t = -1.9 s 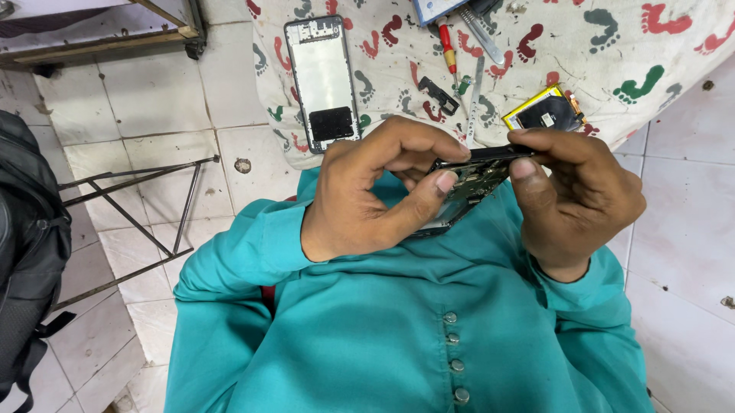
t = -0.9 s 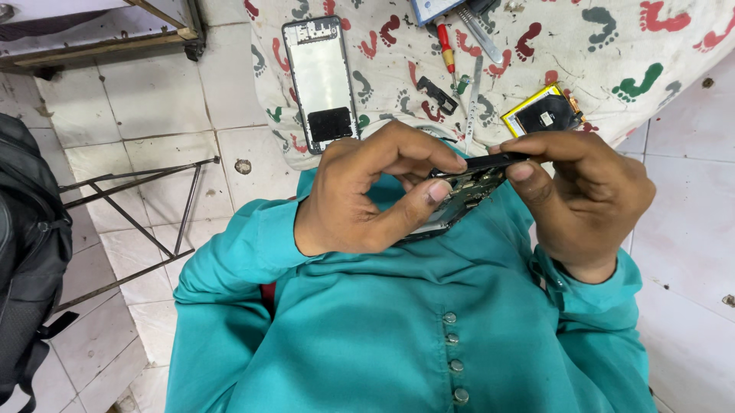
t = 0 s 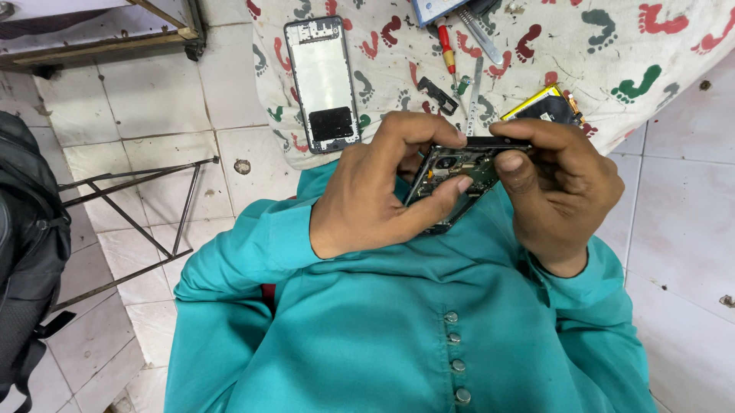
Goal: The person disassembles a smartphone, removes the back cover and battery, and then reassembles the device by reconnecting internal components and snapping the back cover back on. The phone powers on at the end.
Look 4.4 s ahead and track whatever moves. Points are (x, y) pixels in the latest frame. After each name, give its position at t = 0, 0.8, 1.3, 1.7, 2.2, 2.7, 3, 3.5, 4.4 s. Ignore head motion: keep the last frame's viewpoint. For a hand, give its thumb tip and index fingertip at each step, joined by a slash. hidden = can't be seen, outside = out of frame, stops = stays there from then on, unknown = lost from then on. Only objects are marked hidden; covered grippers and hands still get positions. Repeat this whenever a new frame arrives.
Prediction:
opened smartphone with exposed circuit board: (459, 181) (452, 172) (469, 186) (470, 184) (455, 164) (455, 157) (456, 156) (451, 156) (449, 166)
left hand: (462, 185)/(445, 131) (445, 170)/(408, 67) (464, 196)/(454, 131) (461, 193)/(471, 149) (417, 177)/(421, 78) (428, 178)/(409, 76) (418, 165)/(418, 93) (410, 178)/(404, 166) (432, 150)/(431, 92)
right hand: (508, 151)/(512, 127) (466, 187)/(517, 119) (483, 197)/(505, 161) (480, 193)/(507, 164) (475, 174)/(509, 116) (476, 171)/(526, 109) (478, 169)/(535, 103) (473, 164)/(530, 103) (470, 177)/(526, 110)

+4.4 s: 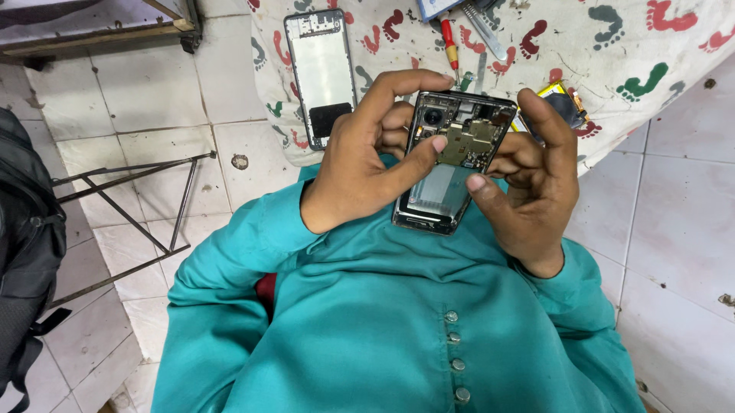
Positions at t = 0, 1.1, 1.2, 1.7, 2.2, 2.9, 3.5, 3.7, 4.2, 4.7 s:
opened smartphone with exposed circuit board: (451, 163) (468, 177) (464, 175) (471, 163) (394, 112) (411, 122) (400, 136) (404, 163) (385, 242) (381, 243)
thin metal pry tool: (480, 72) (480, 72) (480, 72) (480, 72) (480, 72) (480, 72) (476, 86) (481, 80) (558, 252) (539, 258)
left hand: (434, 146)/(434, 86) (452, 178)/(452, 124) (452, 170)/(446, 115) (448, 191)/(432, 75) (403, 110)/(399, 63) (434, 126)/(427, 73) (414, 144)/(404, 85) (421, 178)/(421, 116) (404, 258)/(431, 229) (403, 258)/(424, 228)
right hand: (473, 174)/(532, 106) (521, 168)/(533, 122) (509, 171)/(530, 117) (515, 149)/(552, 91) (559, 348)/(563, 326) (586, 403)/(569, 376) (459, 117)/(475, 121) (477, 100)/(484, 111) (474, 240)/(493, 231) (462, 243)/(472, 233)

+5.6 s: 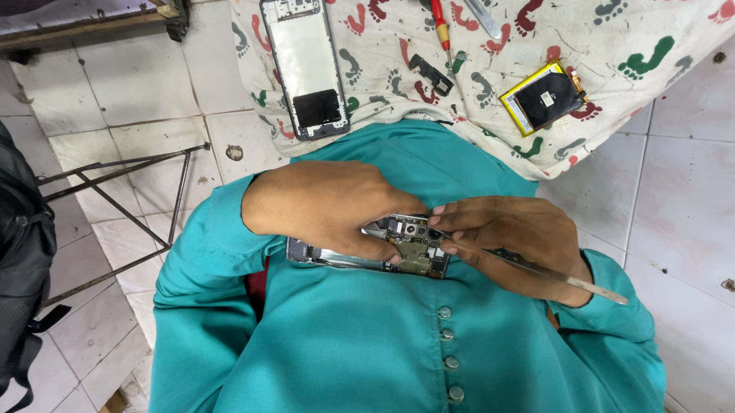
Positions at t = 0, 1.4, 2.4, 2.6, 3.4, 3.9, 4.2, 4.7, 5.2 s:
thin metal pry tool: (533, 267) (533, 273) (530, 277) (530, 277) (533, 276) (533, 281) (532, 289) (532, 285) (531, 281)
left hand: (391, 261)/(416, 230) (391, 259)/(417, 224) (390, 259)/(417, 226) (390, 260)/(417, 227) (392, 261)/(420, 227) (404, 242)/(411, 230) (400, 237)/(396, 239) (392, 246)/(388, 241) (392, 247)/(390, 242)
right hand: (452, 246)/(460, 238) (448, 249)/(462, 239) (443, 251)/(457, 240) (443, 251)/(459, 241) (445, 253)/(462, 242) (443, 256)/(460, 248) (441, 260)/(460, 253) (440, 261)/(462, 255) (437, 261)/(457, 249)

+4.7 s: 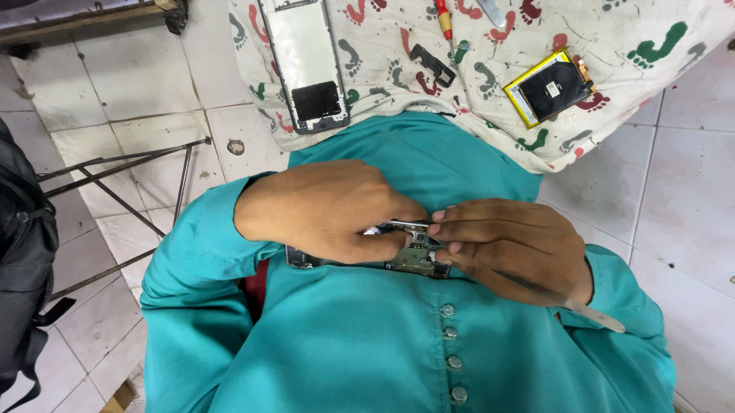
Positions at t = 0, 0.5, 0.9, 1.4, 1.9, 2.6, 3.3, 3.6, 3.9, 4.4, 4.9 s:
opened smartphone with exposed circuit board: (370, 250) (370, 251) (369, 251) (369, 250) (370, 250) (375, 240) (369, 56) (359, 36) outside outside (303, 14)
thin metal pry tool: (533, 286) (532, 280) (526, 279) (536, 280) (537, 283) (577, 231) (471, 117) (466, 115) stops
left hand: (391, 244)/(387, 238) (391, 245)/(389, 240) (392, 242)/(390, 238) (391, 241)/(388, 239) (391, 242)/(389, 238) (398, 234)/(432, 211) (356, 75)/outside (344, 72)/outside (217, 14)/outside (262, 40)/outside (286, 56)/outside
right hand: (439, 258)/(461, 253) (436, 259)/(456, 247) (433, 256)/(450, 246) (444, 255)/(463, 245) (440, 253)/(462, 248) (497, 202)/(522, 188) (474, 131)/(483, 115) (457, 112)/(462, 96) (394, 105)/(398, 79) outside (537, 110)/(573, 39)

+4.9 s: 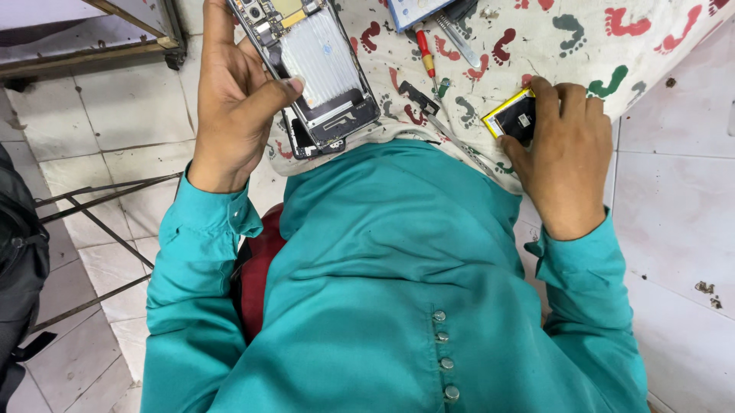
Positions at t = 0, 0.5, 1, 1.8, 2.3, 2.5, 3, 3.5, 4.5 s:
opened smartphone with exposed circuit board: (308, 60) (363, 96) (408, 136) (412, 140) (413, 139) (413, 140) (415, 139) (419, 142) (424, 146)
black battery with yellow edges: (516, 117) (503, 137) (439, 165) (419, 177) (438, 169) (445, 142) (416, 163) (411, 179) (416, 183)
left hand: (293, 93)/outside (339, 136)/(308, 17) (376, 171)/(379, 67) (381, 137)/(386, 72) (396, 173)/(402, 77) (399, 178)/(403, 80) (402, 175)/(407, 77) (389, 150)/(401, 86) (413, 167)/(401, 78)
right hand: (508, 142)/(532, 84) (509, 144)/(518, 109) (463, 148)/(476, 109) (455, 167)/(469, 139) (480, 155)/(507, 138) (485, 133)/(514, 123) (448, 155)/(478, 133) (443, 168)/(467, 147) (424, 144)/(480, 74)

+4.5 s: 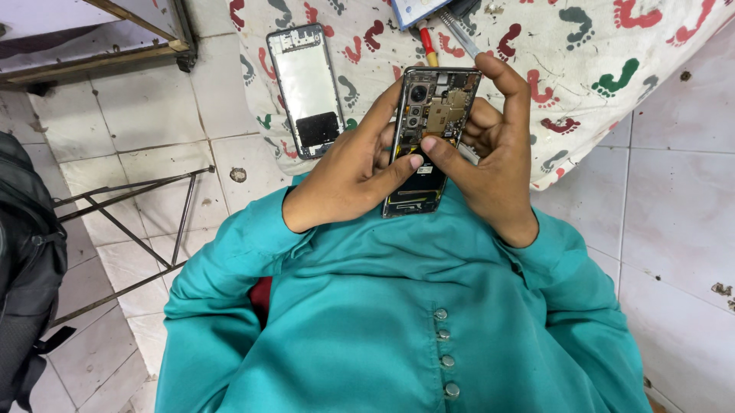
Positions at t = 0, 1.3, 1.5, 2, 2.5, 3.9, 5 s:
opened smartphone with exposed circuit board: (428, 140) (432, 140) (433, 145) (432, 150) (431, 152) (434, 149) (367, 105)
black battery with yellow edges: (418, 174) (422, 174) (422, 178) (421, 182) (420, 183) (421, 182) (374, 139)
left hand: (417, 161)/(404, 71) (410, 142)/(414, 73) (407, 147)/(412, 79) (406, 149)/(408, 86) (403, 150)/(401, 86) (407, 154)/(398, 85) (350, 98)/(335, 42)
right hand: (428, 138)/(484, 67) (456, 148)/(491, 73) (453, 155)/(493, 84) (449, 164)/(495, 93) (446, 167)/(492, 92) (442, 165)/(492, 95) (471, 139)/(494, 88)

